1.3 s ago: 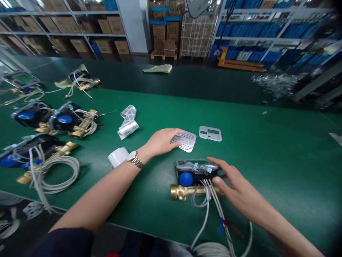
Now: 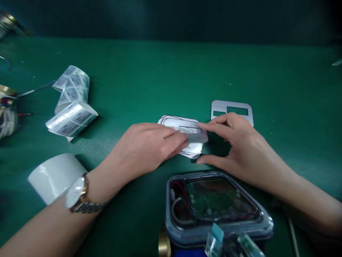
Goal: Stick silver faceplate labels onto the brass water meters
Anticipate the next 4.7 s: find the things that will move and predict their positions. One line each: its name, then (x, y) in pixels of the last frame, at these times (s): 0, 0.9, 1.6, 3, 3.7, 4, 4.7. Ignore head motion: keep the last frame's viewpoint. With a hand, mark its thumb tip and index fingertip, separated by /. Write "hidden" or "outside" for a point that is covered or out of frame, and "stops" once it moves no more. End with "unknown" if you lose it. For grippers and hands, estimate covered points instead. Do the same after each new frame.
white sticker roll: (56, 177) (56, 177) (56, 177) (56, 177) (49, 179) (43, 201) (28, 238)

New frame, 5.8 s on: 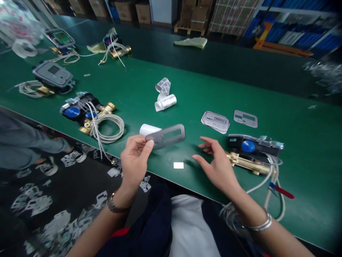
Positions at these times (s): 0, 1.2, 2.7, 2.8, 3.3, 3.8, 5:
silver faceplate label: (166, 136) (188, 164) (188, 163) (188, 163) (188, 163) (188, 163) (193, 174)
left hand: (152, 141)/(150, 140) (177, 157)/(171, 158) (176, 157)/(172, 155) (176, 157)/(172, 155) (176, 156)/(172, 155) (180, 165)/(169, 162) (175, 186)/(171, 166)
right hand: (193, 156)/(200, 140) (197, 163)/(205, 173) (197, 163)/(205, 170) (197, 163)/(205, 171) (197, 162)/(205, 171) (197, 163)/(205, 170) (202, 185)/(207, 190)

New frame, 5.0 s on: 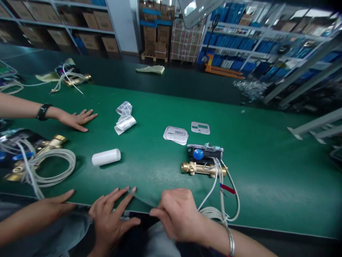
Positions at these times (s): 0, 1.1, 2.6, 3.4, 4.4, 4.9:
silver faceplate label: (145, 201) (231, 147) (189, 160) (189, 160) (188, 162) (186, 164)
brass water meter with cable: (205, 159) (183, 163) (188, 165) (187, 164) (190, 168) (186, 171)
left hand: (139, 218)/(133, 195) (170, 180)/(180, 173) (176, 165)/(170, 170) (175, 165)/(170, 169) (180, 169)/(164, 151) (178, 165)/(167, 147)
right hand: (152, 211)/(161, 214) (239, 158)/(234, 158) (203, 160)/(208, 169) (202, 161)/(208, 168) (200, 164)/(207, 172) (201, 163)/(207, 174)

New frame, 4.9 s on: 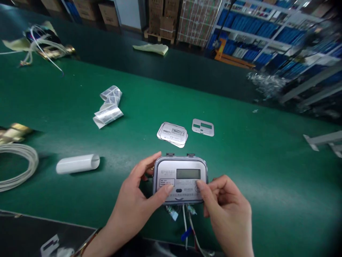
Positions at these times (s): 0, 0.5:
left hand: (169, 182)/(157, 154) (181, 178)/(173, 158)
right hand: (200, 182)/(207, 197) (193, 174)/(195, 161)

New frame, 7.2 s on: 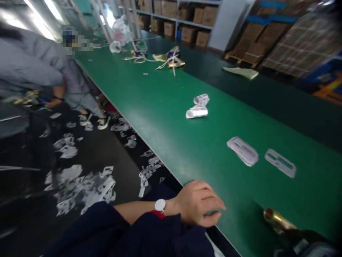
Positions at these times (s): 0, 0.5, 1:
left hand: (219, 215)/(222, 211) (182, 192)/(184, 189) unknown

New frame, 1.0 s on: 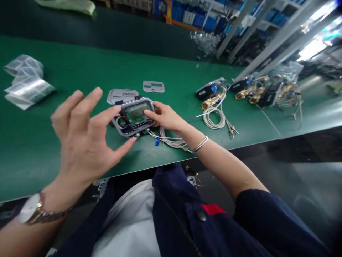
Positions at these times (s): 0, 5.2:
brass water meter with cable: (135, 118) outside

